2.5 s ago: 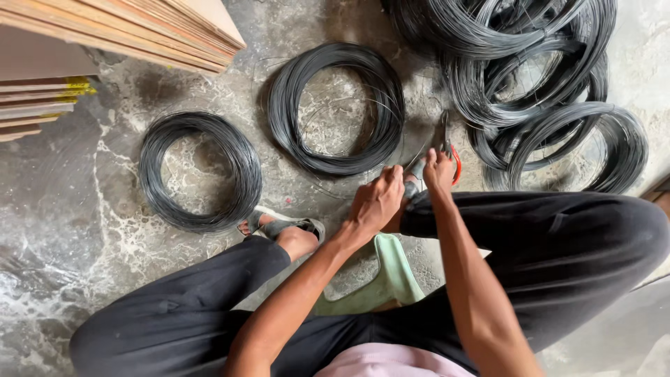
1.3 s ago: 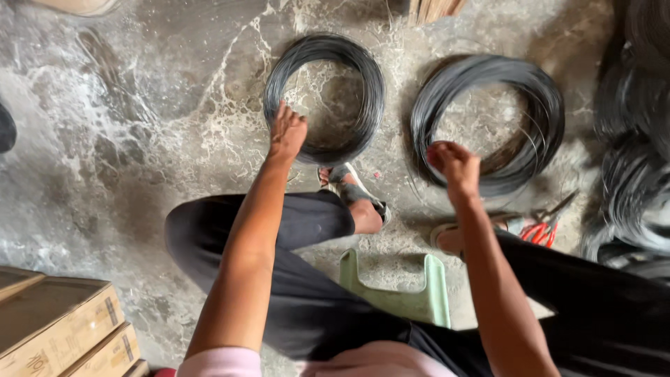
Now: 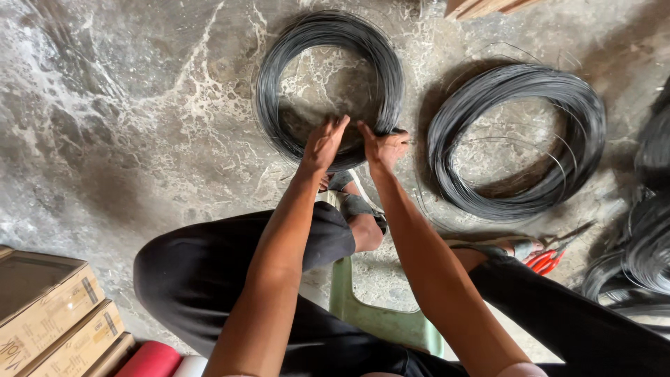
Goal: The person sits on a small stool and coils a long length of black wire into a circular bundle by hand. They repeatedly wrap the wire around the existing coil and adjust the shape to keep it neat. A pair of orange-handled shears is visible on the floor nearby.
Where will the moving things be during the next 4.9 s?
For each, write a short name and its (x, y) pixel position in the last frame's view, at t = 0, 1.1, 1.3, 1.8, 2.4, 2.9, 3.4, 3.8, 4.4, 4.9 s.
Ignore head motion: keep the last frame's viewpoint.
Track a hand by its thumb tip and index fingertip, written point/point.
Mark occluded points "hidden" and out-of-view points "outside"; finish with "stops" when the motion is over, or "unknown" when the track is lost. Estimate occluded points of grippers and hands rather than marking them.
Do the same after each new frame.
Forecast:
smaller black wire coil: (329, 92) (328, 104) (330, 105) (328, 102) (323, 107) (332, 114) (333, 129) (338, 127) stops
left hand: (337, 131)/(346, 115) (346, 91)/(346, 85) (345, 79)/(347, 77) (370, 79)/(355, 69) (356, 89)/(354, 68) (339, 125)/(340, 121) (368, 121)/(371, 118) (381, 122)/(389, 113) (388, 121)/(385, 115) (396, 108)/(400, 92)
right hand: (355, 128)/(395, 136) (353, 144)/(360, 153) (381, 114)/(428, 107) (357, 89)/(395, 41) (373, 83)/(384, 68) (380, 96)/(387, 90) (377, 121)/(435, 84) (406, 107)/(453, 102) (419, 102)/(412, 104) (414, 99)/(409, 99)

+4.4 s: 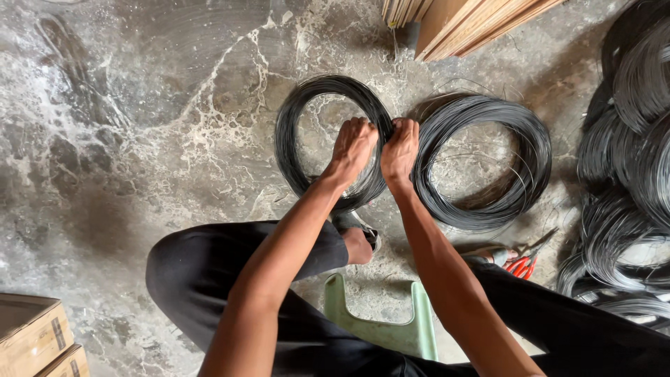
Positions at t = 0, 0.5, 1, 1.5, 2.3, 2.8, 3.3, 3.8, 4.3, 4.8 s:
left hand: (375, 139)/(372, 135) (381, 131)/(383, 118) (386, 131)/(386, 133) (379, 132)/(382, 137) (388, 130)/(390, 137) (382, 126)/(383, 134) (380, 131)/(385, 135) (383, 136)/(387, 123) (346, 140)/(339, 144) (385, 125)/(386, 129)
right hand: (399, 125)/(394, 127) (396, 122)/(391, 122) (397, 119)/(396, 115) (387, 126)/(387, 121) (396, 144)/(401, 129) (386, 142)/(410, 110) (387, 137)/(395, 117) (386, 135)/(382, 132) stops

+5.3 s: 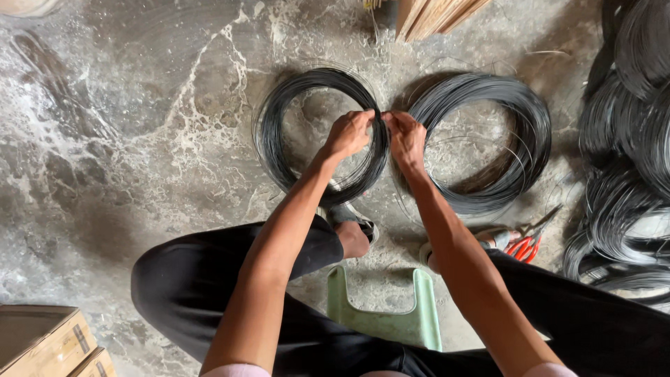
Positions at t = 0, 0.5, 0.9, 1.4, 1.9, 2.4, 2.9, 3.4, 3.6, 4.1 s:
smaller black wire coil: (322, 136) (324, 140) (327, 139) (344, 139) stops
left hand: (365, 135)/(375, 128) (361, 136)/(380, 126) (366, 142)/(379, 138) (394, 161)/(402, 159) (407, 151)/(409, 147) (408, 150)/(408, 151) (395, 154)/(402, 152) (401, 153)/(405, 151) (407, 138)/(409, 136) (395, 145)/(396, 147)
right hand: (388, 112)/(383, 118) (407, 110)/(398, 114) (415, 108)/(410, 106) (406, 108)/(403, 111) (392, 114)/(388, 115) (403, 108)/(400, 105) (400, 153)/(400, 152) (398, 150)/(393, 156) (401, 155)/(398, 157) (433, 164)/(435, 168)

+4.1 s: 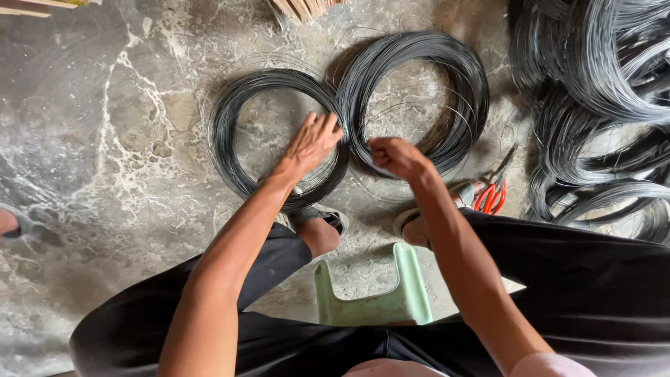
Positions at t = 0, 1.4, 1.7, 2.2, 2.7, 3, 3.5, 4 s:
smaller black wire coil: (280, 139) (285, 137) (284, 137) (293, 130) (300, 128) stops
left hand: (331, 132)/(333, 134) (346, 145)/(346, 140) (345, 148)/(340, 136) (339, 131)/(340, 116) (351, 132)/(361, 116) (358, 142)/(354, 144) (371, 148)/(373, 141) (350, 134)/(356, 119)
right hand: (373, 143)/(375, 146) (352, 142)/(345, 138) (343, 139)/(338, 129) (357, 132)/(353, 127) (371, 129)/(370, 133) (378, 123)/(377, 130) (376, 128)/(374, 127) (370, 132)/(370, 140)

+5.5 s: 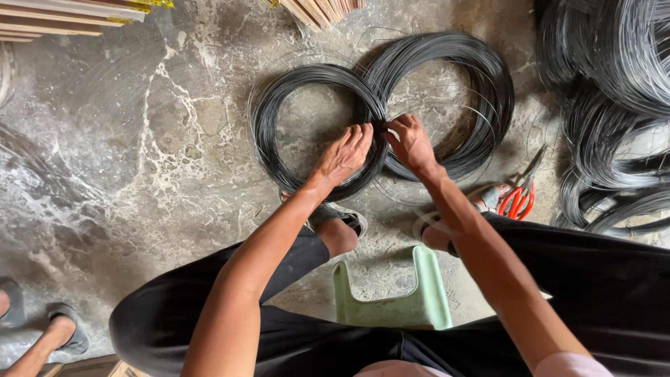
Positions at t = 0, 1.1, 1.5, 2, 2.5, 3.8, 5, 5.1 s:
smaller black wire coil: (319, 133) (317, 132) (317, 133) (318, 134) (320, 136) (326, 158) (318, 187) (326, 174)
left hand: (363, 143)/(367, 127) (364, 128)/(362, 132) (359, 125)/(353, 131) (302, 130)/(302, 134) (250, 137)/(257, 144) (260, 170)/(273, 177) (292, 225)/(302, 215) (281, 223)/(295, 216)
right hand: (387, 134)/(385, 129) (373, 131)/(383, 113) (364, 133)/(374, 129) (363, 139)/(366, 129) (362, 137)/(368, 135) (268, 189)/(286, 179) (309, 192)/(318, 199) (309, 192)/(320, 199)

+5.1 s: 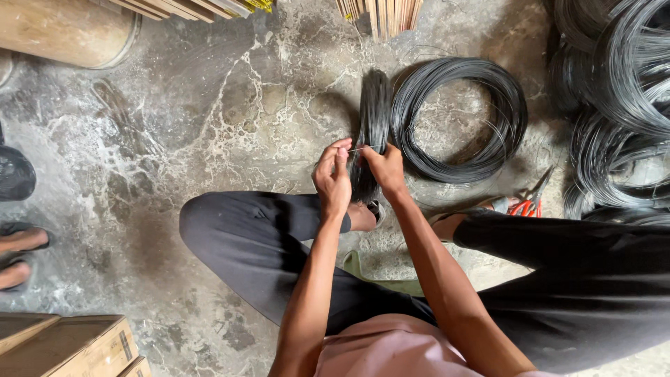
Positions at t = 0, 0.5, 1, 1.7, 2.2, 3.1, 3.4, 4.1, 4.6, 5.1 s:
smaller black wire coil: (373, 136) (382, 139) (377, 140) (369, 137) (359, 134) (362, 127) (369, 125) (364, 115) stops
left hand: (340, 147)/(351, 144) (340, 130)/(345, 138) (349, 129)/(352, 138) (364, 129)/(368, 137) (369, 142)/(345, 132) (361, 130)/(366, 101) (368, 124)/(376, 99) (352, 117)/(361, 90) (355, 115)/(358, 85) (364, 121)/(349, 86)
right hand: (356, 148)/(363, 158) (380, 155)/(401, 128) (367, 163)/(379, 137) (377, 146)/(371, 142) (374, 147)/(379, 149) (372, 137)/(364, 138) (374, 142)/(366, 140) (365, 141)/(357, 133) (369, 138)/(358, 128) (376, 148)/(366, 135)

